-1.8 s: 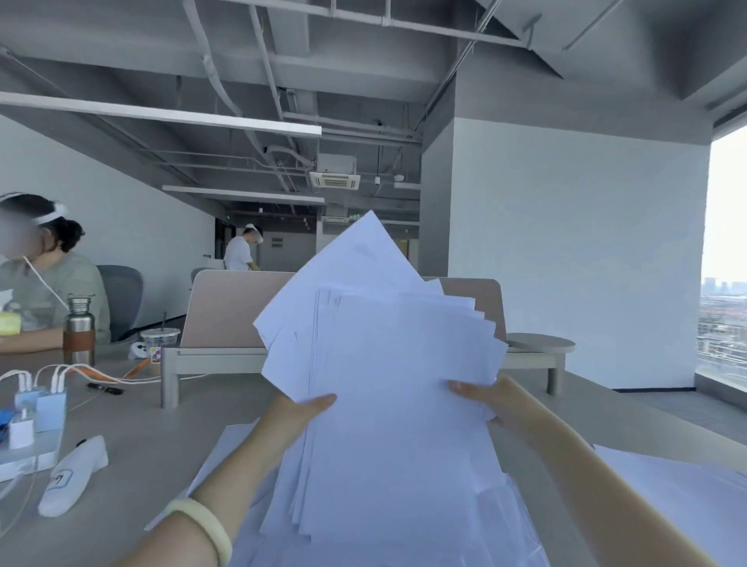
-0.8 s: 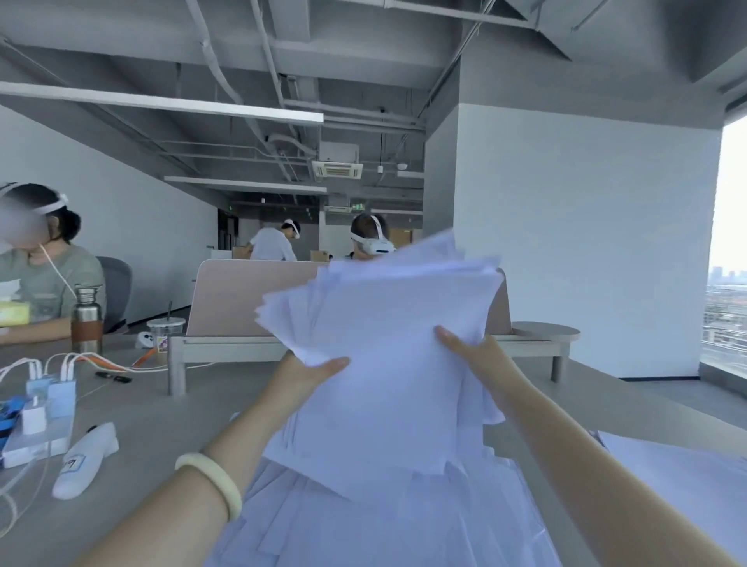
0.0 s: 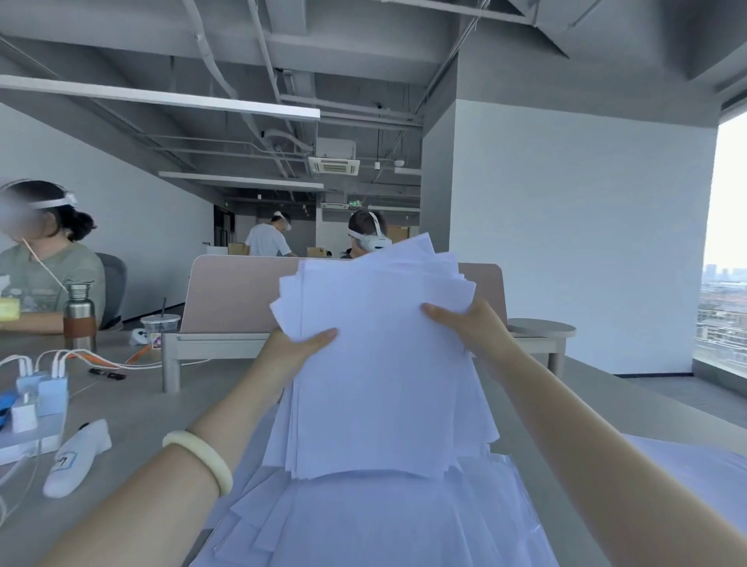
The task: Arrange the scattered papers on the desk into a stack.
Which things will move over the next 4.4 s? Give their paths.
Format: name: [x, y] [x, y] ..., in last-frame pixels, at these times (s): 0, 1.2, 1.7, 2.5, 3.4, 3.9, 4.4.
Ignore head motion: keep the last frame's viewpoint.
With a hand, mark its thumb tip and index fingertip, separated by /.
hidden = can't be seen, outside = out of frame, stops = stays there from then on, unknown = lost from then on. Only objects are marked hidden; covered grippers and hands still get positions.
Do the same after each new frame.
batch of white paper sheets: [379, 362] [390, 389] [386, 399] [388, 379] [705, 501] [675, 498] [675, 498]
left hand: [342, 327]/[336, 315] [339, 350]/[330, 339] [341, 388]/[328, 370] [330, 421]/[333, 411] [633, 494]/[643, 487] [503, 435]/[494, 428] [303, 458]/[261, 445]
right hand: [420, 303]/[419, 295] [434, 321]/[436, 316] [435, 360]/[438, 353] [445, 414]/[434, 396] outside [554, 461]/[563, 449] [450, 458]/[476, 439]

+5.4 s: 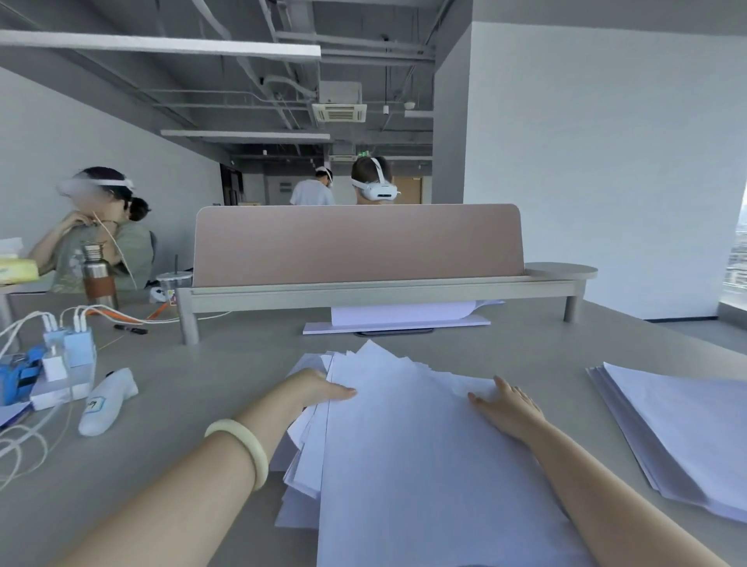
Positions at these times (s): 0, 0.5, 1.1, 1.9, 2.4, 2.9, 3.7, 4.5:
batch of white paper sheets: [414, 456] [420, 428] [408, 306] [409, 314] [413, 286] [397, 342] [397, 421] [436, 435]
left hand: [353, 389]/[337, 386] [355, 391]/[357, 369] [329, 322]/[323, 304] [350, 357]/[349, 323] [348, 337]/[338, 322] [333, 354]/[330, 323] [325, 364]/[327, 368] [421, 403]/[443, 399]
right hand: [470, 391]/[497, 373] [473, 376]/[497, 373] [480, 323]/[478, 306] [461, 272]/[461, 260] [498, 173]/[507, 181] [419, 250]/[414, 227] [431, 393]/[452, 385] [476, 373]/[465, 395]

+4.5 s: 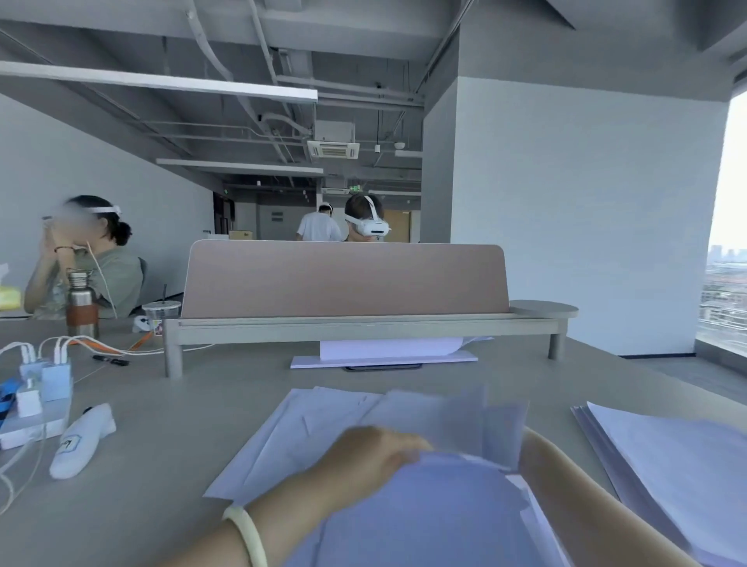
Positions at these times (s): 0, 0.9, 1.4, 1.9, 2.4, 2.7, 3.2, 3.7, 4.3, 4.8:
batch of white paper sheets: [426, 479] [406, 458] [436, 488] [409, 403] [413, 347] [410, 332] [414, 307] [407, 329] [420, 368] [539, 365]
left hand: [411, 444]/[433, 440] [357, 442]/[337, 437] [361, 471]/[340, 485] [355, 401]/[344, 381] [362, 351]/[352, 319] [357, 307]/[352, 298] [369, 320]/[362, 301] [360, 331]/[348, 310] [364, 394]/[365, 373] [454, 371]/[458, 357]
right hand: [465, 412]/[454, 434] [460, 462]/[445, 444] [442, 445]/[435, 447] [456, 399]/[447, 378] [448, 320]/[440, 304] [445, 301]/[440, 290] [454, 288]/[456, 283] [463, 288]/[455, 293] [441, 346]/[443, 342] [569, 393]/[570, 389]

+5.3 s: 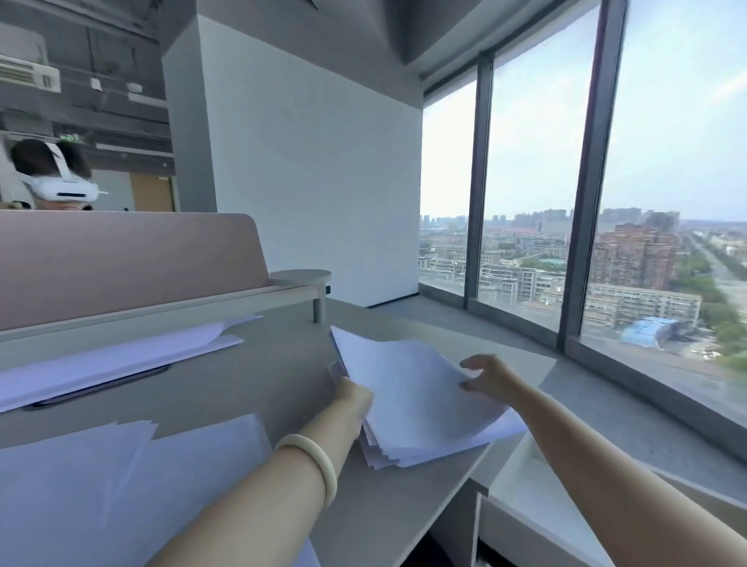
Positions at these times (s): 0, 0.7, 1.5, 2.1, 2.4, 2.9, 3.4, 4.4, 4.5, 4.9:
batch of white paper sheets: [420, 392] [408, 404] stops
batch of white paper sheets: [117, 491] [117, 491] outside [58, 551] [44, 555] [125, 518] outside [188, 522] [192, 519] [121, 395]
left hand: [370, 393]/[375, 389] [87, 451]/[51, 429] outside outside outside outside outside [107, 513]/[95, 523] [107, 533]/[109, 518] [24, 417]/[10, 393]
right hand: [460, 387]/[462, 369] [172, 496]/[199, 432] [134, 554]/[160, 516] [98, 504]/[129, 443] [163, 443]/[199, 404] [212, 434]/[235, 407] [235, 433]/[240, 416] [245, 396]/[245, 401] [240, 398]/[243, 401] [184, 368]/[183, 366]

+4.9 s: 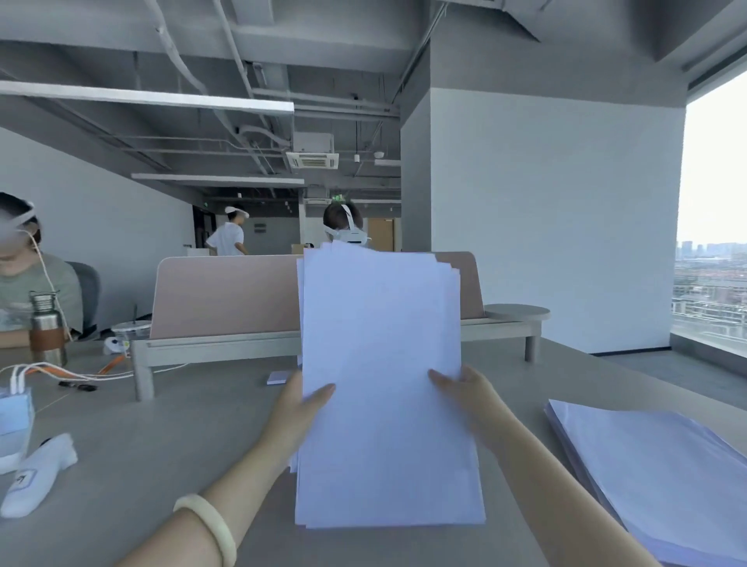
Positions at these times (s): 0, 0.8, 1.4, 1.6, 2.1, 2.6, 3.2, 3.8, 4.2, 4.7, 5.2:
batch of white paper sheets: [383, 386] [387, 365] [521, 383] [631, 423] [679, 485] [634, 473] [553, 461] [397, 395] [365, 376] stops
stack of white paper: hidden hidden hidden [704, 547] [687, 502] [636, 483] [554, 469] [397, 395] [364, 376] stops
left hand: [344, 384]/[338, 367] [337, 359]/[334, 339] [463, 381]/[469, 367] [566, 426]/[563, 419] [617, 445]/[603, 445] [576, 446]/[548, 442] [494, 446]/[485, 449] [349, 403]/[341, 374] [327, 361]/[302, 328] [325, 340]/[312, 319] [325, 335]/[324, 322]
right hand: [427, 375]/[424, 374] [440, 345]/[434, 333] [603, 397]/[594, 396] [738, 433]/[721, 424] outside [714, 493]/[727, 463] [621, 482]/[622, 472] [446, 372]/[458, 363] [406, 317]/[417, 303] [394, 287]/[404, 226] [293, 300]/[312, 246]

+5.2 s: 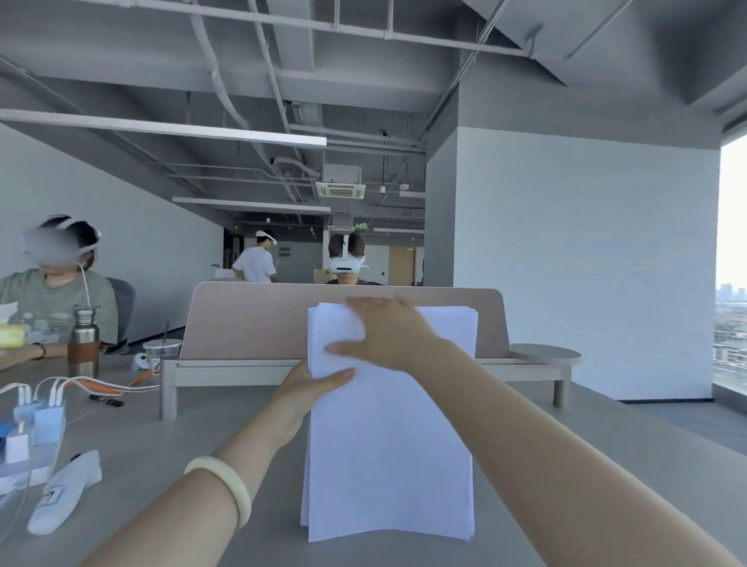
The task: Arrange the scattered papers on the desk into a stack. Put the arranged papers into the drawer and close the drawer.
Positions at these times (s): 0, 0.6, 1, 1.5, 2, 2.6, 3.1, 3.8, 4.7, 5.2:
batch of white paper sheets: [391, 419] [388, 419] [388, 419] [392, 417] [389, 415] [390, 414] [387, 412] [469, 409] outside outside
stack of white paper: [391, 419] [388, 419] [389, 419] [392, 418] [389, 415] [390, 414] [388, 412] [470, 409] outside outside
left hand: [357, 372]/[354, 357] [357, 360]/[349, 345] [353, 369]/[347, 362] [359, 362]/[344, 347] [358, 360]/[343, 349] [350, 376]/[335, 367] [328, 393]/[330, 389] [400, 378]/[404, 391] outside outside
right hand: [327, 335]/[347, 282] [394, 329]/[405, 290] [441, 360]/[429, 372] [446, 340]/[438, 346] [442, 345]/[438, 347] [435, 370]/[433, 371] [441, 410]/[438, 402] [536, 407]/[528, 408] outside outside

